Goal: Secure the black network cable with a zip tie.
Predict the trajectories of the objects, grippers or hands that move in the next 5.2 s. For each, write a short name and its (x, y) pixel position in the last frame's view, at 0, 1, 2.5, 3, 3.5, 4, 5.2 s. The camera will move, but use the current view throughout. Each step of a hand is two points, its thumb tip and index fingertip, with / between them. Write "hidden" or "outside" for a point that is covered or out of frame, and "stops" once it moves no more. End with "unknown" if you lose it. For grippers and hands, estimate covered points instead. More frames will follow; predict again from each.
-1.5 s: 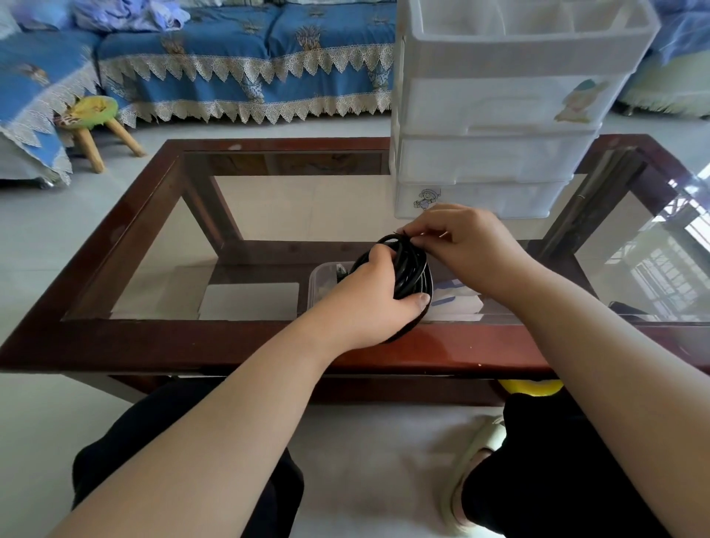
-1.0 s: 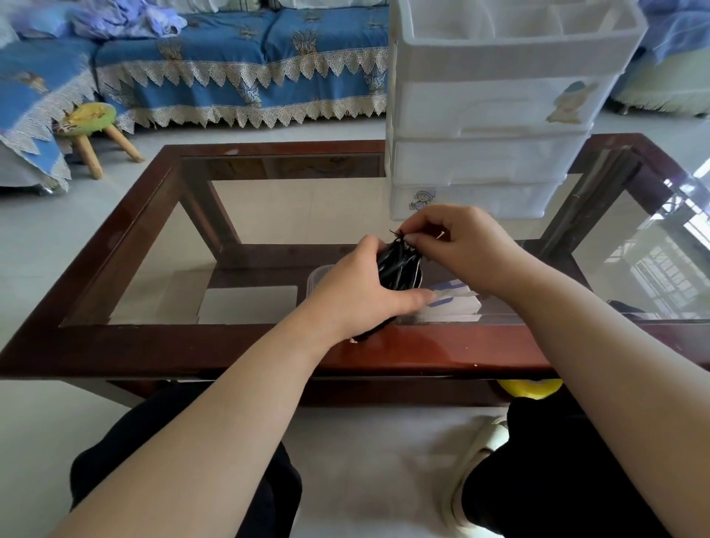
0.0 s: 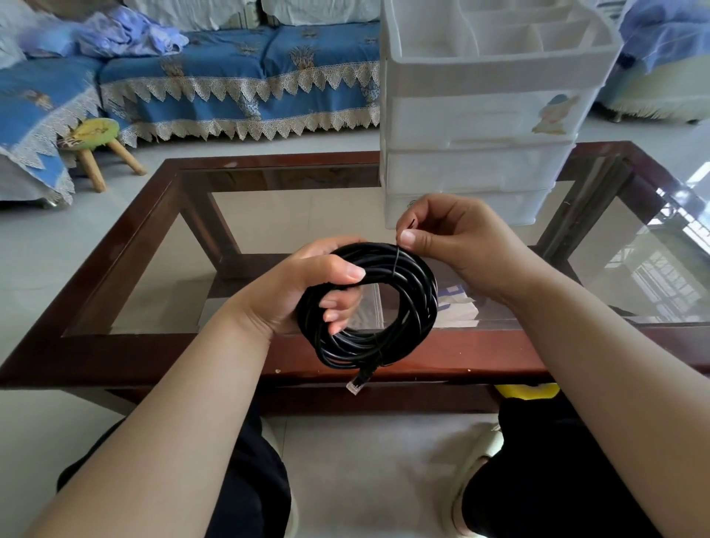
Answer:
coiled black network cable: (368, 306) (328, 251) (354, 269) (325, 250) (359, 267) (354, 276) (372, 270)
left hand: (365, 278)/(391, 268) (363, 286)/(364, 234) (371, 280)/(379, 235) (360, 288)/(366, 234) (380, 285)/(381, 233) (369, 298)/(376, 261) (389, 291)/(399, 245)
right hand: (393, 239)/(403, 236) (378, 246)/(391, 257) (377, 235)/(374, 236) (377, 244)/(386, 231) (384, 240)/(380, 237) (375, 252)/(362, 244) (396, 237)/(406, 265)

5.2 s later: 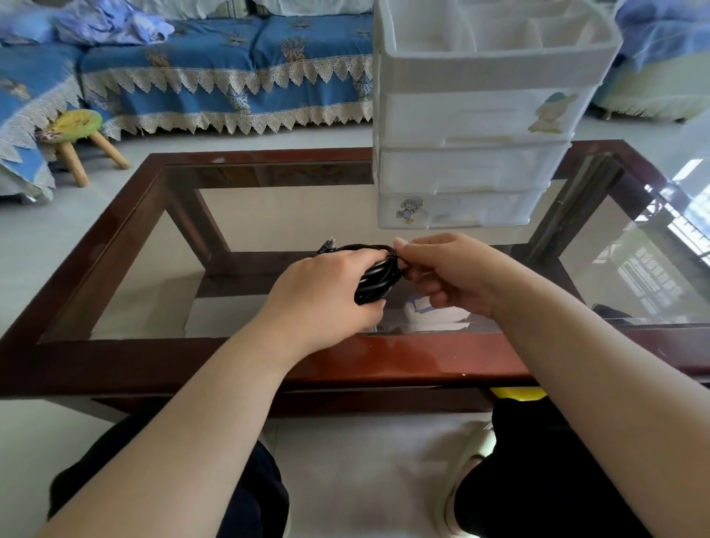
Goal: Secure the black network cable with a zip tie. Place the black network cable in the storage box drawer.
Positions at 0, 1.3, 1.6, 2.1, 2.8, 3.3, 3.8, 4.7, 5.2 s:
coiled black network cable: (366, 273) (389, 202) (374, 190) (358, 181) (365, 215) (447, 236) (527, 115) (484, 179) (494, 171)
white plastic drawer: (470, 170) (476, 174) (476, 176) (482, 195) (491, 201) (491, 201) (499, 202) stops
left hand: (384, 295)/(395, 248) (406, 213)/(394, 174) (393, 198)/(382, 168) (377, 185)/(373, 166) (365, 186)/(382, 178) (447, 186)/(450, 193) (450, 209)/(438, 199) (440, 215)/(431, 221) (441, 214)/(430, 220)
right hand: (392, 240)/(402, 268) (473, 145)/(470, 177) (457, 151)/(481, 169) (446, 180)/(483, 207) (394, 185)/(374, 136) (471, 192)/(451, 166) (544, 80)/(532, 40) (495, 189)/(481, 166) (456, 221)/(457, 175)

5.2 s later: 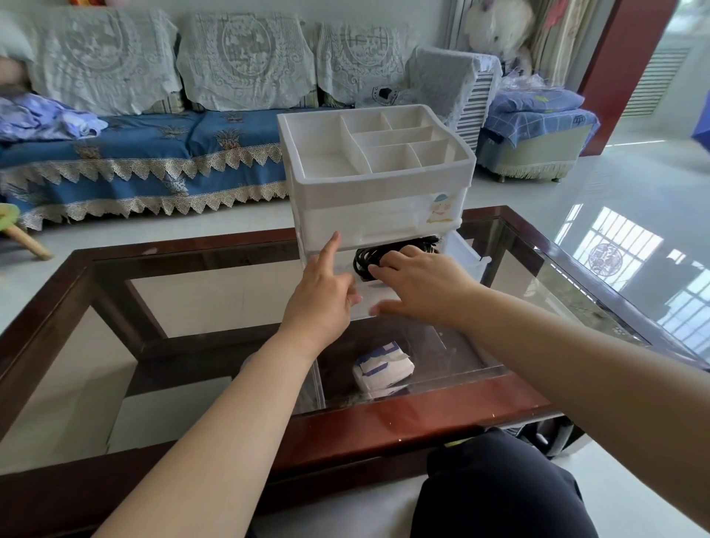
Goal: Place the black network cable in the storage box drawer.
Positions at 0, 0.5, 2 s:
white plastic drawer: (403, 284) (404, 282) (382, 258)
left hand: (358, 293)/(349, 299) (379, 243)/(351, 216) (346, 240)/(340, 193)
right hand: (369, 300)/(366, 259) (386, 299)/(377, 268) (366, 241)/(382, 234)

